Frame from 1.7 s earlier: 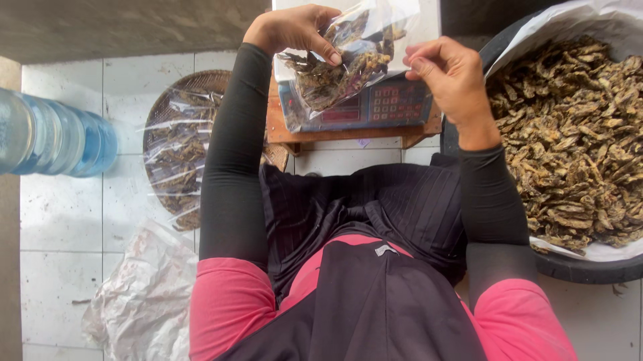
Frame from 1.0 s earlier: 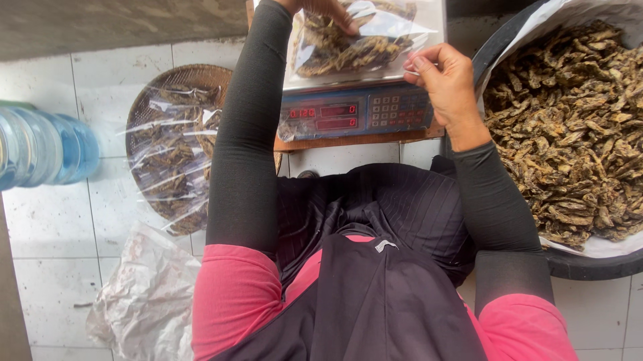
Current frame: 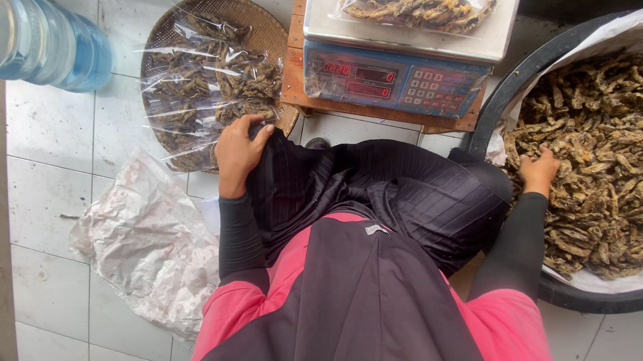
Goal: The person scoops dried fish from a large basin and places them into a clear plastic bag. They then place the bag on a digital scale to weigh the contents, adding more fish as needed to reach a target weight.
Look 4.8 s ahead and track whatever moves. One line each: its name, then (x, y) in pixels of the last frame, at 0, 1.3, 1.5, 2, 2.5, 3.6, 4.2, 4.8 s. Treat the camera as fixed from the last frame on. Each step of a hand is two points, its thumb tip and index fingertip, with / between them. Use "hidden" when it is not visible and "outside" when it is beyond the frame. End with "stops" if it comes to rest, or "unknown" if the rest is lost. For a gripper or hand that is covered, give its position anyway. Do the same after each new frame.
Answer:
dried fish piece: hidden hidden hidden hidden (582, 113) (468, 3) hidden hidden
left hand: (269, 127)/(259, 120) (298, 104)/(285, 93) (295, 102)/(282, 92) (306, 104)/(293, 92) (312, 109)/(300, 96) (309, 115)/(297, 101) (311, 116)/(298, 101) (297, 107)/(290, 96)
right hand: (522, 152)/(543, 143) (521, 165)/(523, 160) (526, 145)/(535, 136) (533, 137)/(530, 132) (557, 137)/(555, 137) (497, 33)/(495, 29) (530, 25)/(527, 21) (605, 144)/(624, 142)

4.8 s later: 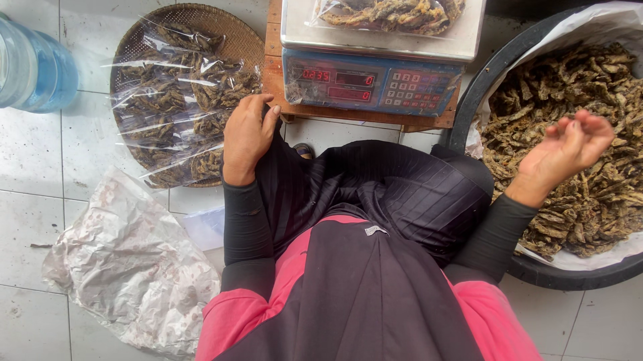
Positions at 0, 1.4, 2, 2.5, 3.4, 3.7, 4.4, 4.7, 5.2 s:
dried fish piece: hidden hidden outside (617, 80) hidden hidden hidden hidden hidden
curved dried fish piece: hidden hidden hidden hidden hidden (533, 90) outside outside outside
left hand: (276, 106)/(268, 96) (259, 80)/(255, 75) (269, 74)/(265, 69) (268, 79)/(264, 72) (288, 73)/(280, 67) (293, 74)/(286, 68) (285, 83)/(277, 75) (278, 85)/(270, 76) (280, 86)/(272, 78)
right hand: (570, 125)/(587, 122) (479, 15)/(473, 8) (482, 5)/outside (598, 113)/(606, 106) (507, 112)/(514, 104) (527, 108)/(532, 106) (509, 14)/(512, 4) outside (537, 16)/(539, 5)

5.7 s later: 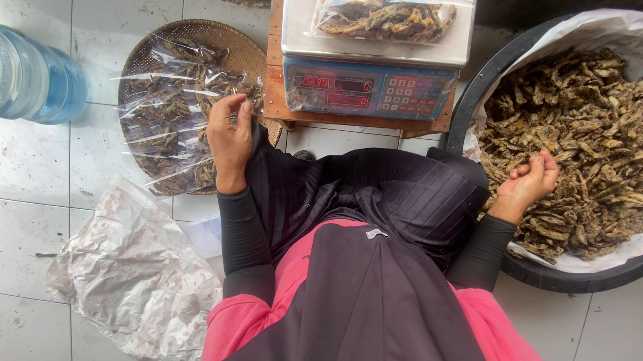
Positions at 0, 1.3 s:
clear plastic bag of dried fish: (384, 19) outside
left hand: (248, 103)/(242, 97) (410, 3)/outside
right hand: (541, 158)/(545, 155) (462, 13)/(460, 4)

